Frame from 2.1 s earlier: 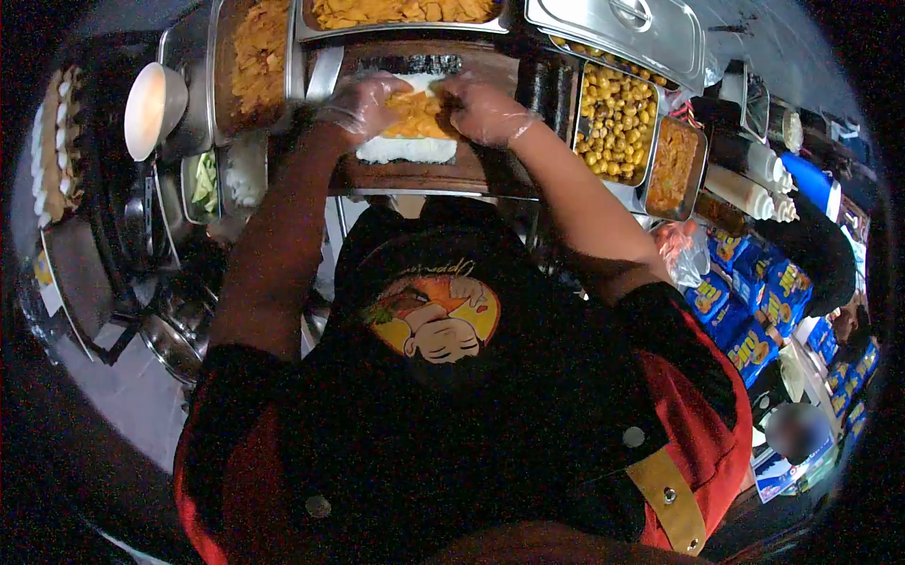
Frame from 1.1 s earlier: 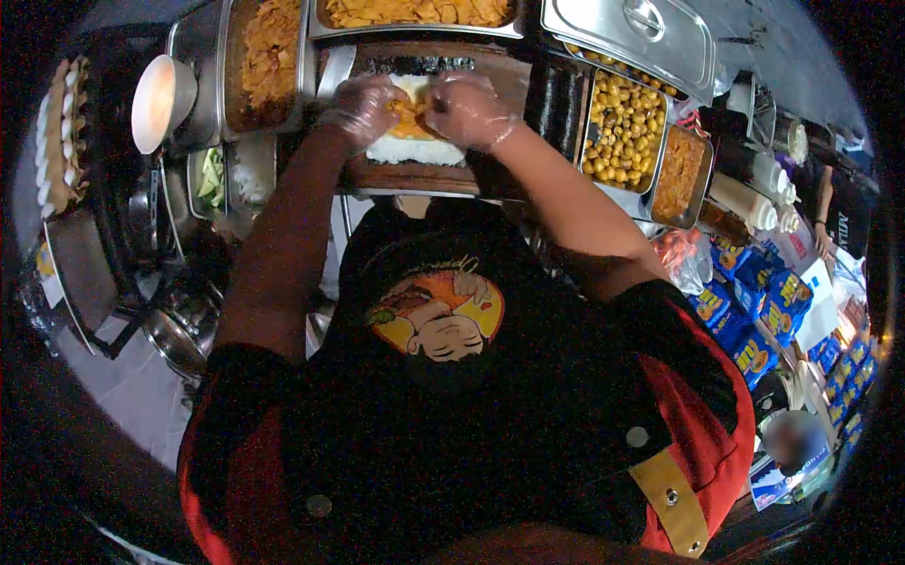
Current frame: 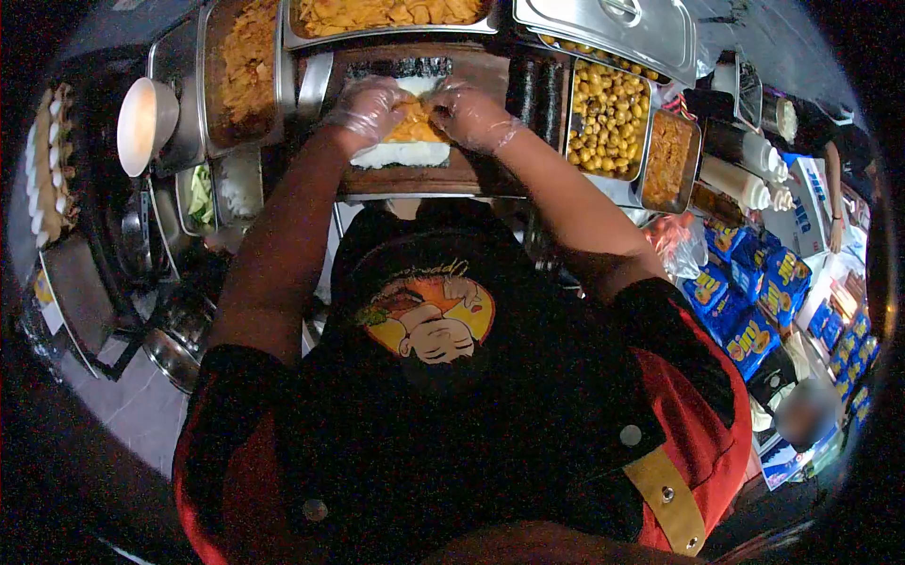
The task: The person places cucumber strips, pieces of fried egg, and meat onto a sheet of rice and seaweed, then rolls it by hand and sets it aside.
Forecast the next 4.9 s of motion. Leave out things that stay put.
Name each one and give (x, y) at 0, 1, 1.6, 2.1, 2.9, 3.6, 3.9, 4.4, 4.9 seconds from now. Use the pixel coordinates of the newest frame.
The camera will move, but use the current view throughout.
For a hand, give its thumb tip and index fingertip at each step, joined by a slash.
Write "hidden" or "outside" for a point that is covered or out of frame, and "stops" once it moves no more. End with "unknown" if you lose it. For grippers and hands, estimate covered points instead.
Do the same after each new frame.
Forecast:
left hand: (403, 109)/(408, 97) (367, 98)/(375, 90) (367, 109)/(368, 95) (359, 125)/(362, 111) (357, 111)/(355, 101) (352, 116)/(356, 101) (367, 112)/(368, 90) (399, 111)/(392, 95) (256, 84)/(249, 72)
right hand: (433, 116)/(424, 98) (450, 122)/(438, 95) (417, 112)/(413, 95) (378, 115)/(370, 99) (398, 110)/(391, 95) (441, 108)/(431, 93) (435, 113)/(428, 92) (431, 115)/(428, 105) (441, 120)/(445, 108)

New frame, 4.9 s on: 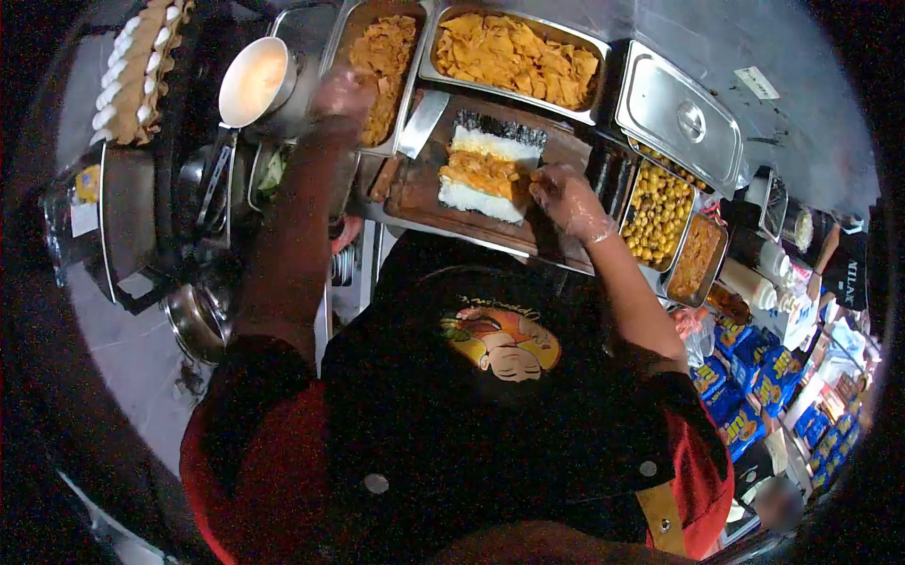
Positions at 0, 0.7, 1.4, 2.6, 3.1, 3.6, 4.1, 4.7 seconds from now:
handful of orange meat filling: hidden (354, 54) (478, 144) (490, 173) (484, 169) (488, 171) (488, 171) (496, 174)
small orange meat scrap: hidden hidden hidden (510, 128) (510, 128) (509, 123) (547, 163) (434, 111)
small orange meat scrap: hidden hidden hidden (443, 116) (443, 116) (439, 108) (434, 99) (333, 85)
left hand: (372, 94)/(368, 80) (373, 52)/(362, 36) (484, 140)/(481, 135) (476, 179)/(483, 163) (456, 145)/(459, 143) (448, 115)/(445, 115) (433, 101)/(433, 95) (331, 81)/(332, 72)
right hand: (534, 186)/(538, 176) (545, 241)/(555, 235) (510, 205)/(528, 185) (492, 180)/(496, 169) (515, 187)/(520, 168) (503, 138)/(512, 121) (538, 163)/(548, 162) (425, 131)/(430, 107)

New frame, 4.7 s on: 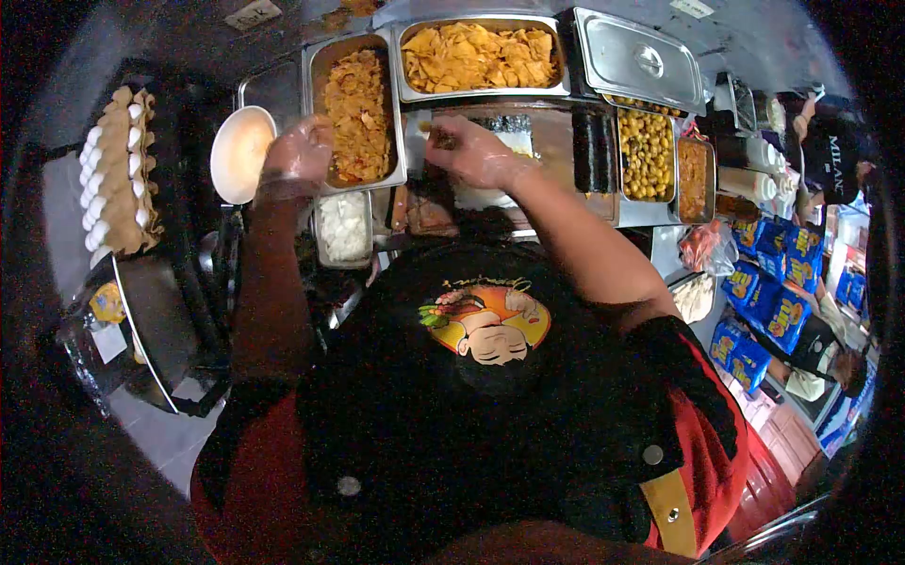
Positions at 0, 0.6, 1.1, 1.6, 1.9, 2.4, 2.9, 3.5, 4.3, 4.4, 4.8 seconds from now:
left hand: (320, 131)/(316, 123) (482, 178)/(482, 151) (491, 167)/(491, 147) (478, 169)/(476, 147) (467, 168)/(468, 143) (494, 179)/(487, 139) (469, 170)/(454, 125) (466, 177)/(448, 133) (467, 177)/(454, 131) (469, 174)/(454, 130) (474, 168)/(458, 129)
right hand: (427, 149)/(421, 126) (542, 182)/(548, 169) (522, 167)/(524, 150) (500, 167)/(501, 156) (539, 158)/(538, 147) (490, 166)/(496, 140) (488, 146)/(501, 131) (466, 138)/(479, 115) (472, 135)/(489, 118) (475, 133)/(493, 119) (571, 166)/(573, 166)

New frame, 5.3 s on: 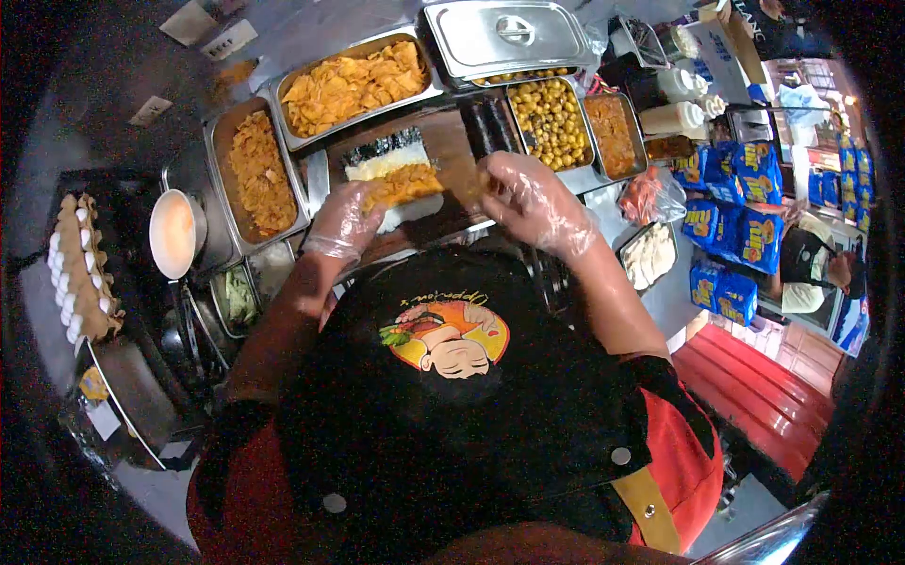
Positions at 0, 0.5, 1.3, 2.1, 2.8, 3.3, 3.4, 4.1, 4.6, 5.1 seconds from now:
orange food slice: (485, 179) (691, 397) hidden hidden hidden hidden hidden hidden hidden hidden
crumpled clear plastic gloves: hidden hidden hidden hidden hidden (607, 522) (608, 521) (594, 529) (540, 524) (518, 524)
left hand: (381, 203)/(376, 181) (426, 207)/(410, 192) (549, 232)/(543, 229) (593, 371)/(587, 368) (610, 500)/(611, 493) (589, 526)/(602, 524) (594, 526)/(604, 525) (601, 526)/(596, 526) (587, 528)/(583, 523) (581, 516)/(579, 513)
right hand: (482, 195)/(488, 174) (705, 387)/(726, 373) (528, 323)/(534, 309) (560, 424)/(566, 412) (605, 499)/(611, 493) (609, 523)/(611, 523) (608, 524)/(610, 523) (591, 535)/(592, 532) (539, 525)/(539, 523) (520, 520)/(520, 523)

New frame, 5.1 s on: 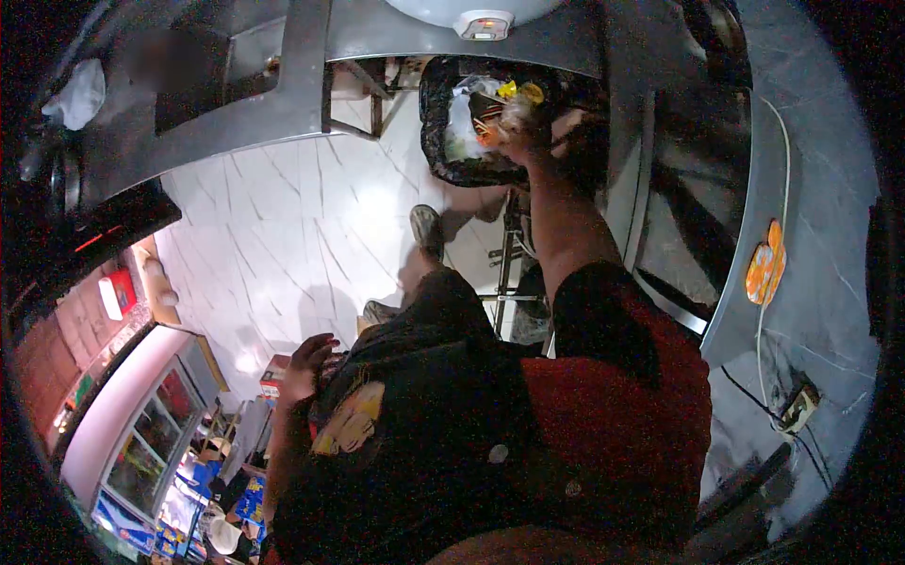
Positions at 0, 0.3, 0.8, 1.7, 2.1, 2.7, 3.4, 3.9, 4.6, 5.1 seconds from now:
left hand: (330, 353)/(333, 334) (340, 359)/(346, 347) (338, 407)/(356, 386) (409, 502)/(408, 488) (433, 505)/(438, 496) (443, 524)/(446, 517) (440, 529)/(445, 526) (440, 524)/(442, 521) (439, 532)/(439, 526) (439, 532)/(440, 529)
right hand: (503, 132)/(508, 113) (474, 142)/(479, 123) (421, 295)/(416, 280) (355, 420)/(348, 410) (340, 434)/(339, 427) (377, 504)/(375, 500) (388, 518)/(385, 513) (389, 527)/(390, 524) (417, 536)/(417, 534) (422, 531)/(423, 531)

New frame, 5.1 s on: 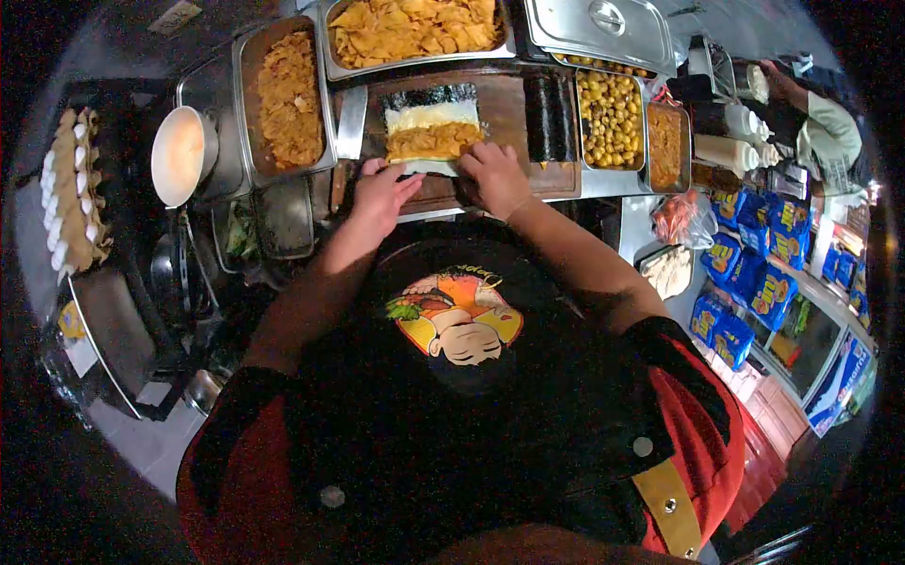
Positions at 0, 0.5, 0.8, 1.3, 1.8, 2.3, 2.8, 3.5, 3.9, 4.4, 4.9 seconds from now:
seaweed sheet with rice and filling: (431, 134) (432, 133) (433, 129) (433, 121) (431, 119) (434, 115) (437, 119) (435, 123) stops
left hand: (402, 161)/(398, 153) (405, 170)/(402, 152) (402, 161)/(398, 148) (404, 144)/(397, 136) (403, 117)/(388, 109) (439, 133)/(441, 106) (435, 132)/(435, 108) (428, 133)/(432, 103) (428, 137)/(429, 100) (426, 137)/(425, 103) (421, 139)/(416, 107)
right hand: (469, 179)/(464, 159) (478, 165)/(475, 146) (482, 166)/(480, 150) (480, 145)/(486, 138) (472, 114)/(481, 108) (468, 98)/(473, 81) (455, 127)/(444, 104) (461, 134)/(445, 113) (458, 134)/(442, 114) (453, 137)/(439, 117) (448, 136)/(432, 111)

